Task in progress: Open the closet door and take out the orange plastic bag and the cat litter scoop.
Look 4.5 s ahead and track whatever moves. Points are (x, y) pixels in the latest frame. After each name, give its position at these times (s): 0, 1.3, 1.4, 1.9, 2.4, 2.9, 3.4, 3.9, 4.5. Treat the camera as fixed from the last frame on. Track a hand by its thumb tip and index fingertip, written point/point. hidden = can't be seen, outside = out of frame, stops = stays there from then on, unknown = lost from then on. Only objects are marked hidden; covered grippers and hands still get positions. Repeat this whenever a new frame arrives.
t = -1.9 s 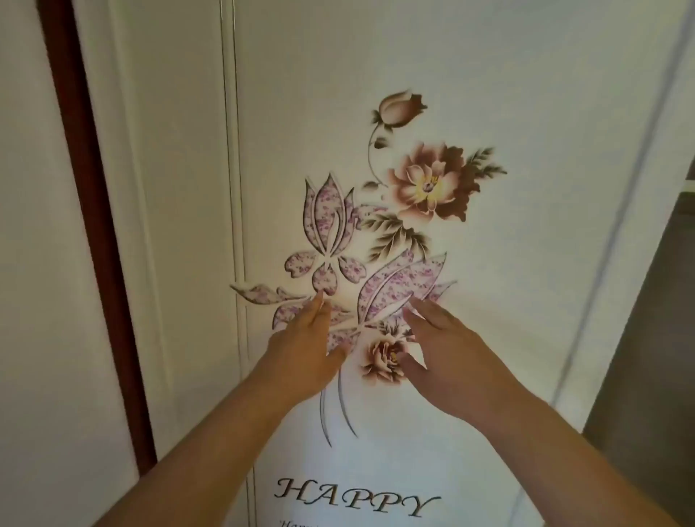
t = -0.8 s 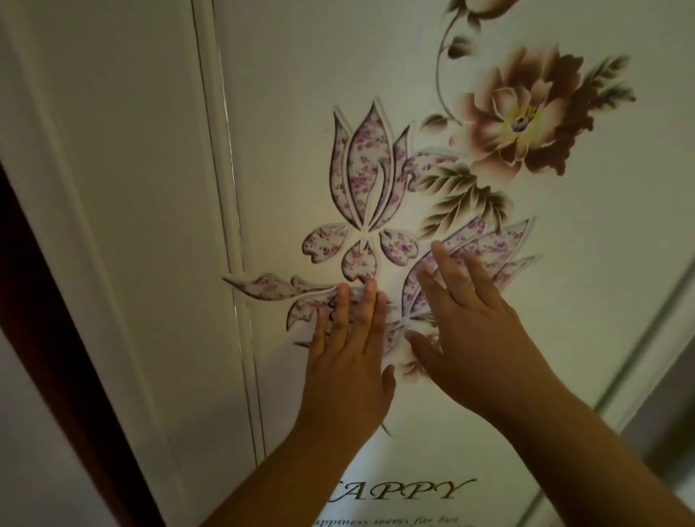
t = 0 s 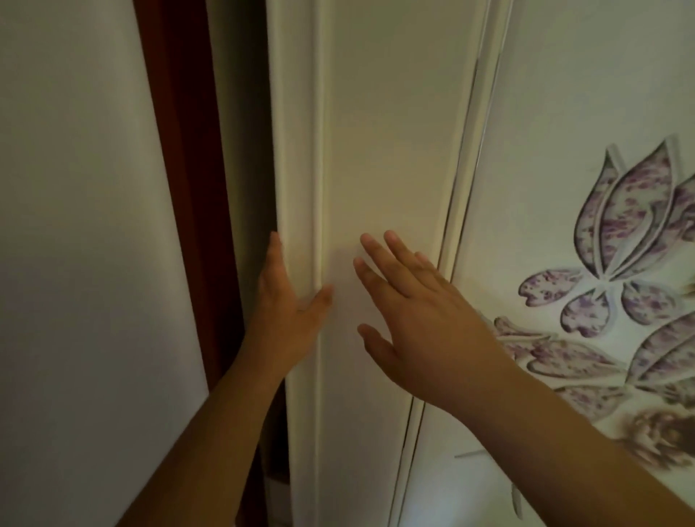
white floral sliding closet door: (619, 375) (654, 391) (680, 401) outside outside outside outside outside outside
left hand: (333, 281)/(275, 231) (372, 296)/(365, 280) (387, 297)/(380, 280) (483, 312)/(463, 288) (595, 343)/(562, 314) (694, 366)/(651, 336) outside outside (635, 453)/(627, 414)
right hand: (361, 326)/(360, 256) (385, 328)/(400, 285) (394, 332)/(412, 297) (492, 343)/(510, 327) (604, 370)/(622, 364) outside outside outside (693, 455)/(686, 446)

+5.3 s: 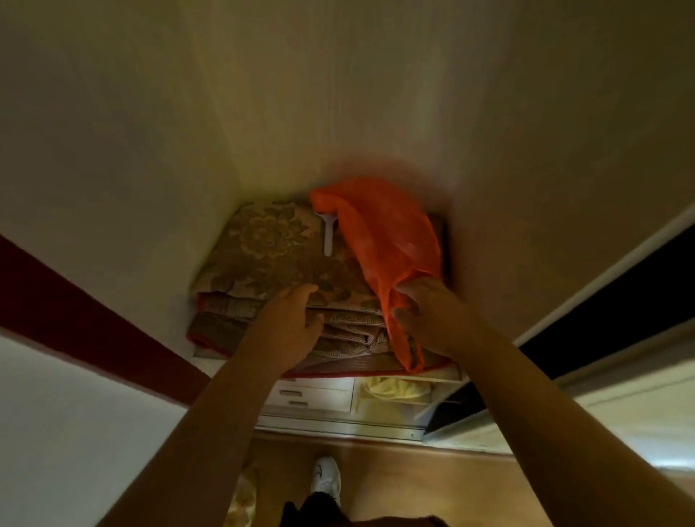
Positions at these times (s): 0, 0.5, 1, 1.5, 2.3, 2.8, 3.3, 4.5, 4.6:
orange plastic bag: (389, 241) (389, 241) (389, 241) (386, 242) (350, 246) (327, 228) (362, 244) (389, 233) (381, 238)
left hand: (321, 315)/(315, 285) (320, 278)/(318, 251) (324, 249)/(322, 231) (363, 238)/(359, 158) (305, 118)/(300, 119) (279, 127)/(283, 133) (322, 107)/(331, 100) (409, 158)/(408, 141) (403, 156)/(402, 151)
right hand: (397, 310)/(398, 285) (364, 301)/(371, 290) (360, 292)/(365, 300) (418, 197)/(377, 187) (395, 227)/(383, 173) (354, 216)/(350, 172) (457, 140)/(448, 122) (389, 116)/(417, 57) (396, 119)/(438, 50)

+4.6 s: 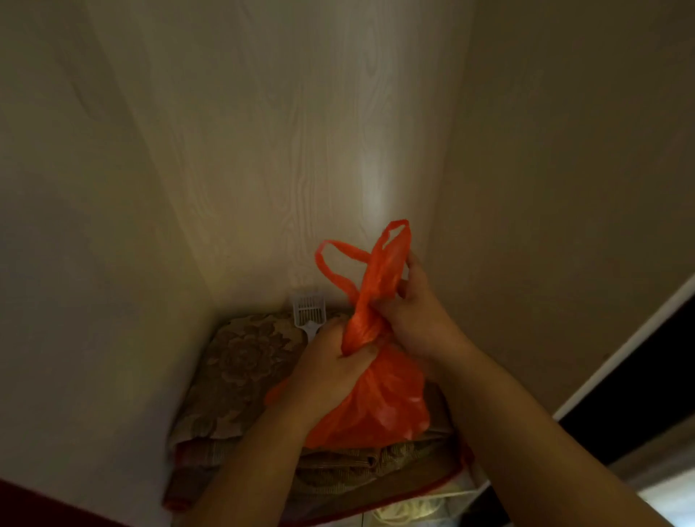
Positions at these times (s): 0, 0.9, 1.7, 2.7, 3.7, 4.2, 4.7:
orange plastic bag: (369, 369) (338, 367) (305, 406) (324, 396) (311, 437) (318, 451) (323, 447)
left hand: (385, 336)/(382, 328) (395, 370)/(325, 262) (360, 347)/(328, 303) (297, 289)/(288, 303) (293, 365)/(295, 349) (296, 358)/(293, 354) (295, 361)/(296, 366)
right hand: (372, 300)/(394, 244) (344, 303)/(345, 262) (339, 323)/(331, 309) (320, 375)/(324, 311) (297, 396)/(283, 343) (288, 359)/(279, 349) (291, 355)/(285, 371)

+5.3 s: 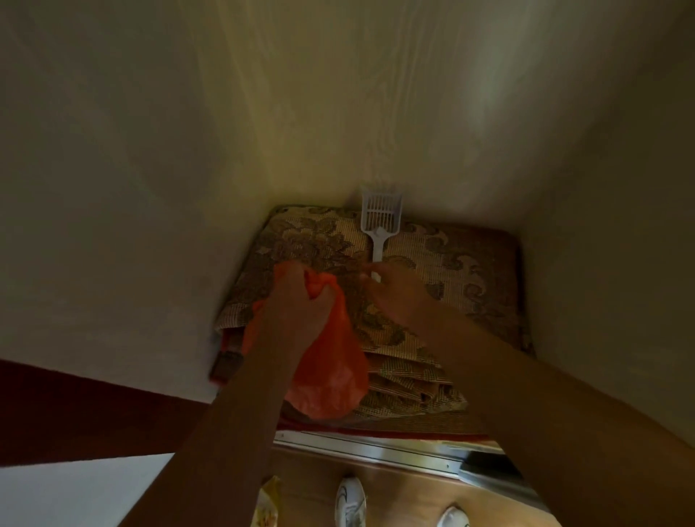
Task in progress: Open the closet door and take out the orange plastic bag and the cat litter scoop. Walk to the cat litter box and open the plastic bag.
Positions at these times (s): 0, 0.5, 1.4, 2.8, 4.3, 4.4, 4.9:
orange plastic bag: (320, 353) (310, 335) (353, 304) hidden hidden hidden hidden
gray slotted cat litter scoop: (380, 230) (377, 232) (469, 276) hidden hidden hidden hidden
left hand: (328, 279)/(316, 278) (311, 280)/(306, 274) (359, 241)/(350, 224) unknown
right hand: (362, 273)/(361, 273) (359, 291)/(366, 280) (454, 282)/(451, 296) unknown

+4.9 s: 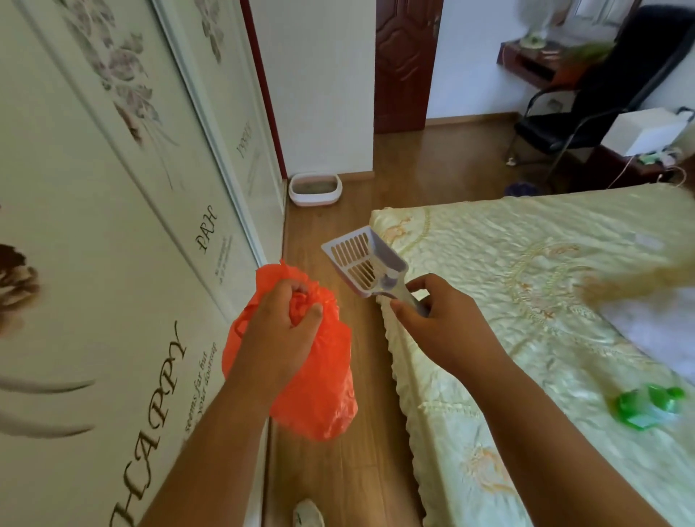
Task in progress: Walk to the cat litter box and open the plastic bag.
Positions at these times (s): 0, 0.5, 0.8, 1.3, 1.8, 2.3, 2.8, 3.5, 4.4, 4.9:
orange plastic bag: (309, 361) (296, 241) (285, 197) (299, 152) (298, 132) (282, 108) (286, 95) (289, 87) (301, 106) (301, 132)
gray slotted cat litter scoop: (382, 278) (365, 190) (353, 163) (347, 123) (339, 107) (322, 94) (322, 84) (317, 75) (326, 99) (327, 126)
left hand: (318, 297)/(313, 288) (305, 195)/(301, 191) (292, 160)/(290, 156) (301, 125)/(299, 122) (297, 108)/(295, 107) (286, 88)/(284, 87) (287, 80)/(285, 79) (292, 75)/(291, 74) (303, 98)/(302, 97) (305, 128)/(304, 126)
right hand: (391, 297)/(404, 285) (372, 202)/(383, 204) (357, 174)/(367, 175) (351, 129)/(357, 130) (343, 111)/(348, 111) (325, 99)/(329, 98) (325, 87)/(329, 89) (319, 78)/(322, 78) (328, 102)/(330, 100) (328, 129)/(329, 128)

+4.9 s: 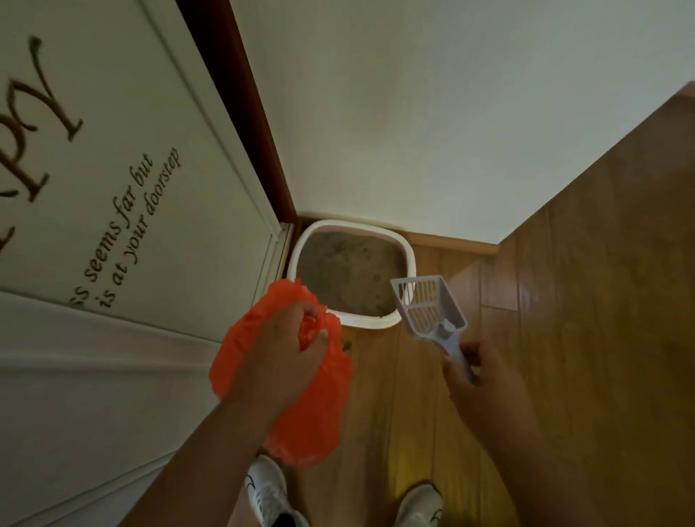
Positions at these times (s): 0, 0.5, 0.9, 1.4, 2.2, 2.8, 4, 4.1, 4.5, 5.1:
orange plastic bag: (293, 378) (313, 366) (332, 357) (349, 353) (372, 343) (369, 362) (367, 348) (362, 348) (355, 357) (349, 364)
gray slotted cat litter scoop: (440, 326) (401, 335) (396, 323) (383, 306) (407, 298) (386, 300) (395, 298) (392, 299) (388, 303) (380, 310)
left hand: (326, 325)/(324, 325) (334, 337)/(332, 337) (354, 337)/(352, 335) (367, 333)/(361, 320) (357, 328)/(348, 313) (369, 328)/(364, 301) (360, 314)/(366, 314) (358, 313)/(365, 311) (350, 320)/(359, 310) (355, 310)/(361, 313)
right hand: (441, 355)/(449, 358) (401, 354)/(406, 352) (398, 340)/(402, 336) (385, 320)/(387, 320) (398, 321)/(409, 314) (370, 332)/(378, 319) (377, 328)/(390, 310) (377, 329)/(387, 311) (376, 330)/(385, 318) (368, 343)/(377, 324)

